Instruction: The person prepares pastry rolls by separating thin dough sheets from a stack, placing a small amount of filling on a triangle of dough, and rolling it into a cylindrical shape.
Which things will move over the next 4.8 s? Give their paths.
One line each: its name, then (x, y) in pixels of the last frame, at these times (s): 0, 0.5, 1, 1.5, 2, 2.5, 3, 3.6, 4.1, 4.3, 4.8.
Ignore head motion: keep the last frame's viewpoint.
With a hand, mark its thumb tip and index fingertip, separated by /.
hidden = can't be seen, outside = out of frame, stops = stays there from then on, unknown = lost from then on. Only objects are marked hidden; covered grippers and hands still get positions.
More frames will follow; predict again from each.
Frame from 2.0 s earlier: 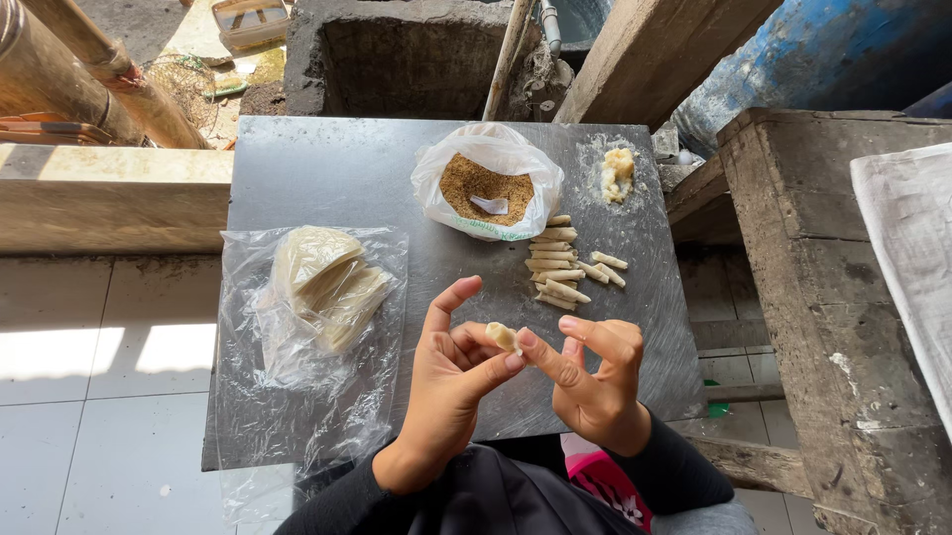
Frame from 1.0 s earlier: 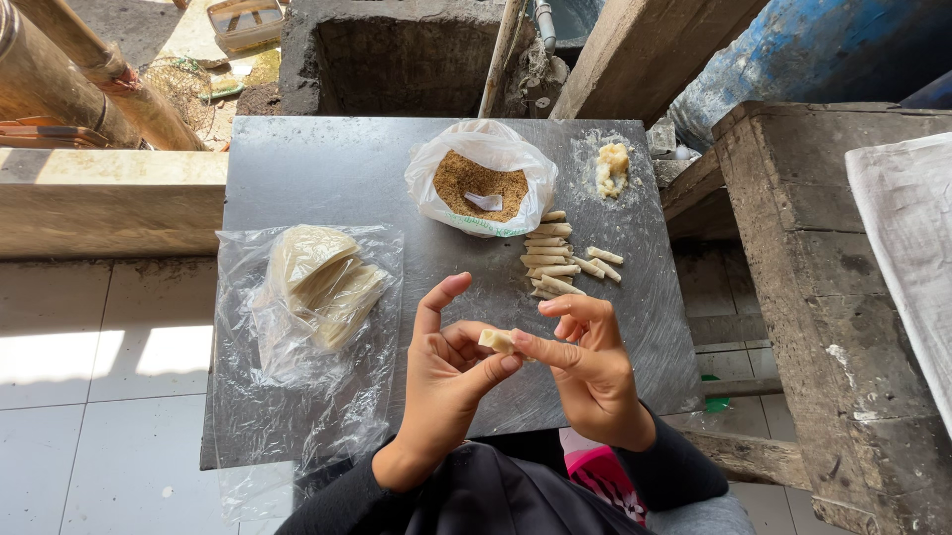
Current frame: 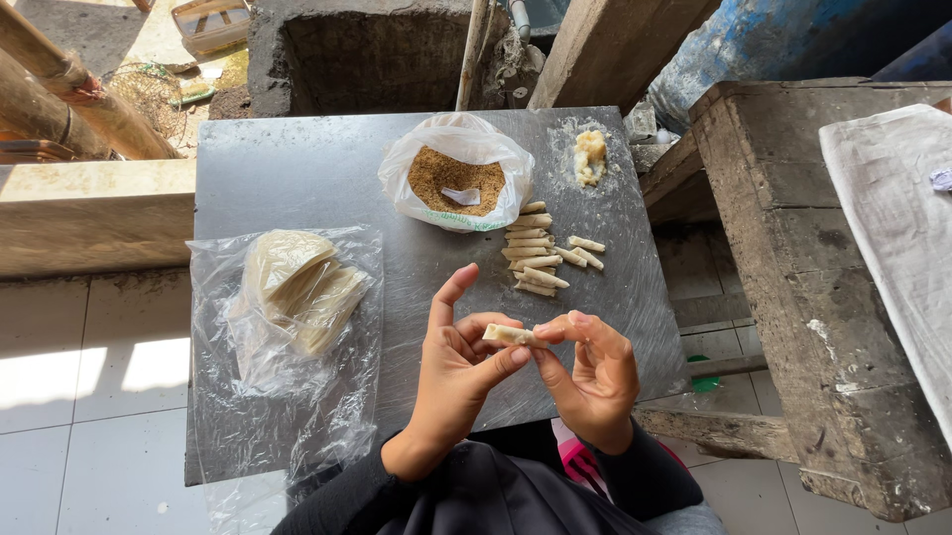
small pastry roll: (513, 336) (618, 245) (596, 248) stops
clear plastic sheet: (286, 309) (286, 309) (286, 309) (286, 309) (286, 309) (282, 292) (278, 264) (260, 257) (238, 255) (227, 251) (189, 239)
thin dough wrapper: hidden hidden hidden hidden hidden hidden hidden (289, 256) (272, 257) (260, 254) (251, 247)
left hand: (523, 353)/(473, 270) (456, 337)/(427, 280) (446, 333)/(414, 272) (214, 458)/(203, 401) (244, 404)/(193, 354) (183, 284)/(144, 242) (133, 254)/(85, 217) (86, 240)/(23, 203) (34, 231)/outside (2, 226)/outside outside
right hand: (535, 354)/(577, 316) (628, 253)/(648, 221) (605, 268)/(617, 228) (406, 381)/(387, 351) (361, 281)/(353, 226) (342, 220)/(337, 163) (377, 197)/(384, 141) (375, 195)/(388, 136) (374, 179)/(397, 130) (368, 172)/(398, 121) (404, 133)/(462, 71)

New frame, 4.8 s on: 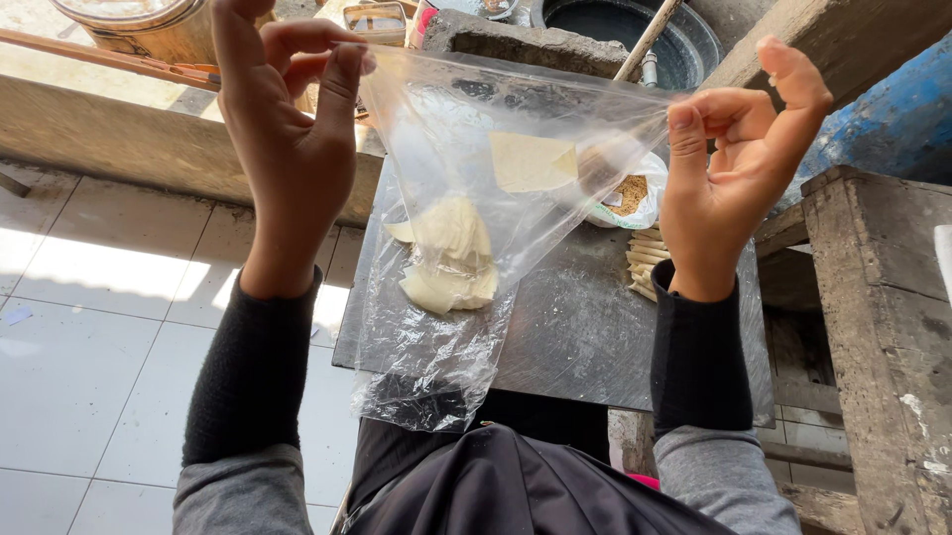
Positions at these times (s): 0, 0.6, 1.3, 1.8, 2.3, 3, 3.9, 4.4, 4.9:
clear plastic sheet: (498, 141) (486, 105) (449, 87) (361, 139) (428, 200) (343, 250) (364, 258) (393, 266) (394, 277)
thin dough wrapper: (533, 162) (524, 133) (486, 110) (463, 174) (444, 228) (303, 237) (315, 236) (328, 279) (344, 261)
left hand: (351, 44)/outside outside (507, 308)/(502, 218) (444, 187)/(420, 138) (415, 196)/(379, 137) (263, 287)/(169, 268) (227, 225)/(185, 200) (273, 236)/(265, 190) (248, 233)/(244, 192)
right hand: (672, 110)/(756, 69) (670, 62)/outside (571, 68)/outside (514, 262)/(510, 240) (479, 234)/(473, 203) (358, 265)/(341, 193) (405, 241)/(417, 174) (360, 257)/(357, 186) (360, 276)/(351, 218)

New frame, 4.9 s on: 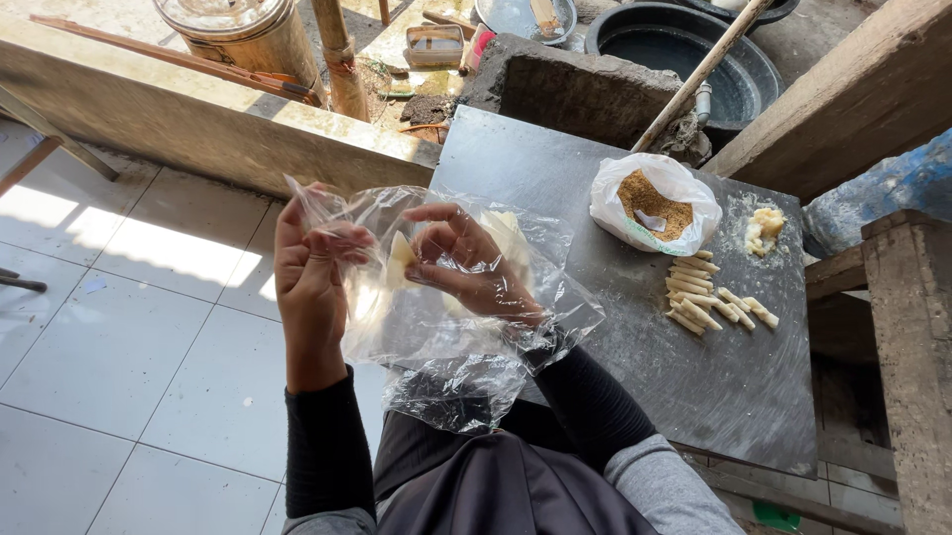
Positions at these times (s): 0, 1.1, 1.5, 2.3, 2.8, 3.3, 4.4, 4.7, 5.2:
clear plastic sheet: (439, 282) (238, 308) (310, 237) stops
thin dough wrapper: (399, 262) (460, 284) (573, 242) (619, 325) (602, 332) (601, 332) (609, 327) stops
left hand: (317, 226)/(317, 189) (148, 368)/(80, 387) (415, 300)/(388, 276) (580, 345)/(609, 328) (575, 374)/(601, 354) (568, 377)/(595, 357) (574, 340)/(577, 301) (576, 336)/(574, 292) (587, 351)/(588, 293)
right hand: (414, 276)/(411, 221) (474, 288)/(477, 249) (584, 262)/(609, 236) (641, 336)/(629, 303) (618, 341)/(590, 311) (625, 335)/(597, 306) (656, 214)/(646, 187) (661, 204)/(652, 175) (663, 202)/(657, 172)

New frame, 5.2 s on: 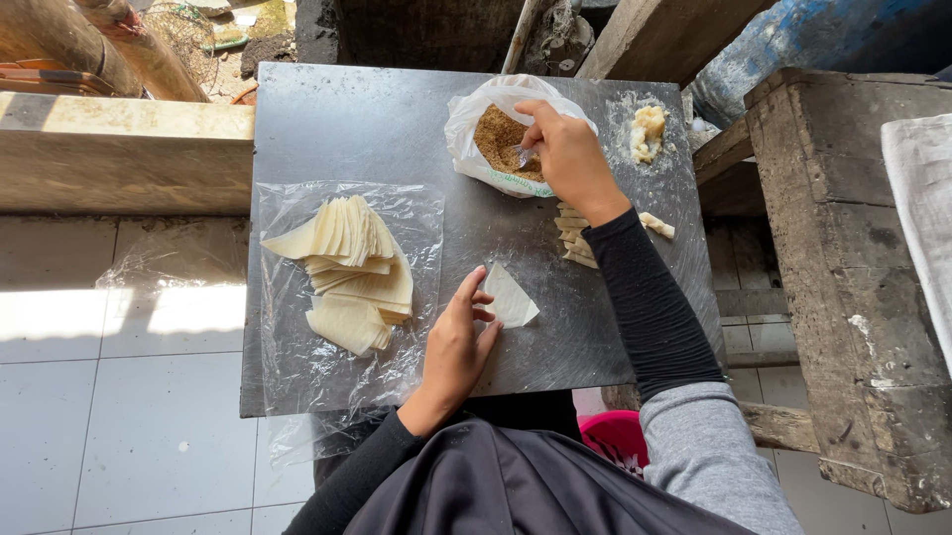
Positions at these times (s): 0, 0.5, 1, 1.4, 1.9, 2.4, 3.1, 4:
small white scoop: (521, 156) (545, 176) (535, 219) (525, 255) (541, 136) stops
left hand: (496, 326)/(478, 269) (481, 316)/(450, 266) (479, 316)/(452, 267) (480, 308)/(460, 268) (503, 313)/(493, 266) (507, 321)/(502, 279) (490, 337)/(492, 283) (496, 304)/(481, 264)
right hand: (536, 139)/(519, 106) (562, 171)/(559, 128) (511, 315)/(487, 297) (549, 259)/(530, 240) (544, 298)/(561, 254) (526, 315)/(547, 283) (505, 313)/(526, 259) (503, 305)/(505, 259)

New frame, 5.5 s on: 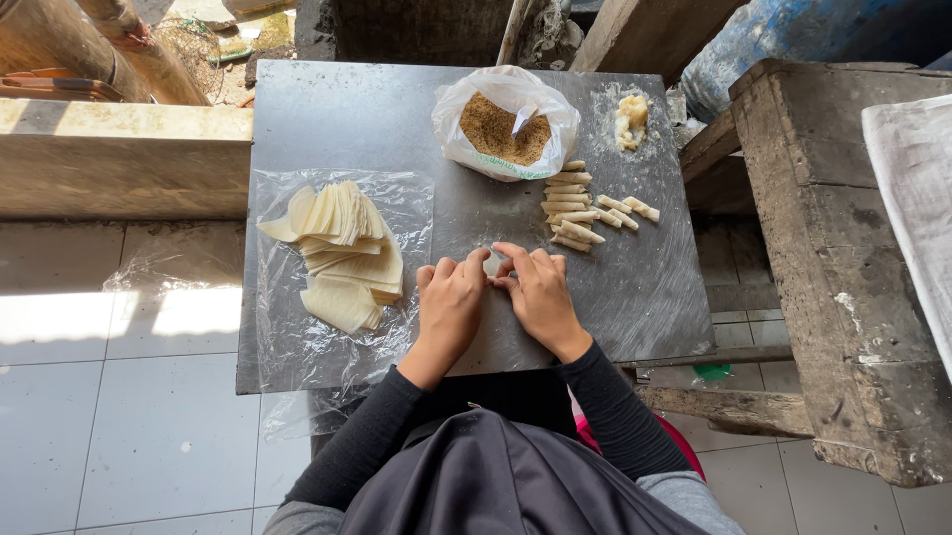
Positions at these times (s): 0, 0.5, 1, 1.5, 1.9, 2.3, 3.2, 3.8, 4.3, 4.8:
thin dough wrapper: (494, 266) (491, 274) (486, 273) (481, 261) (479, 268) (622, 204) (603, 220) stops
thin dough wrapper: hidden hidden hidden hidden (317, 309) (317, 309) (299, 329) (346, 330) (462, 283) (470, 293)
left hand: (481, 279)/(484, 252) (481, 286)/(486, 258) (479, 283)/(480, 262) (477, 257)/(455, 214) (399, 264)/(383, 228) (316, 309)/(294, 267) (303, 295)/(277, 269) (379, 272)/(372, 247) (464, 297)/(438, 265) (480, 294)/(467, 261)
right hand: (498, 278)/(495, 244) (500, 284)/(501, 242) (495, 283)/(498, 240) (480, 250)/(498, 206) (479, 274)/(474, 229) (628, 204)/(638, 181) (466, 267)/(474, 232) (401, 328)/(425, 250) (501, 263)/(513, 237) (494, 291)/(504, 272)

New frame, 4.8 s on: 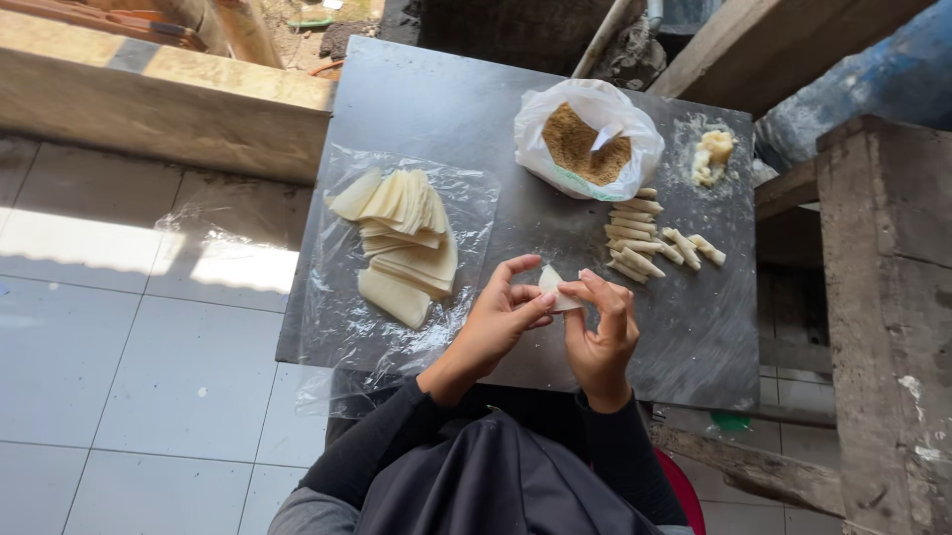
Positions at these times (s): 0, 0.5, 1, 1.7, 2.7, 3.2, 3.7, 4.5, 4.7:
thin dough wrapper: (556, 291) (562, 295) (546, 304) (536, 306) (543, 309) stops
left hand: (547, 295)/(536, 259) (533, 308)/(524, 272) (535, 349)/(543, 310) (530, 352)/(540, 319) (531, 356)/(540, 322) (529, 356)/(539, 321) (530, 353)/(538, 322) (521, 318)/(520, 282) (516, 313)/(515, 277)
right hand: (565, 294)/(585, 277) (579, 321)/(569, 301) (578, 321)/(549, 275) (567, 308)/(546, 266) (584, 289)/(553, 262) (565, 308)/(544, 285) (566, 306)/(551, 290) (620, 130)/(601, 112) (590, 141)/(575, 119)

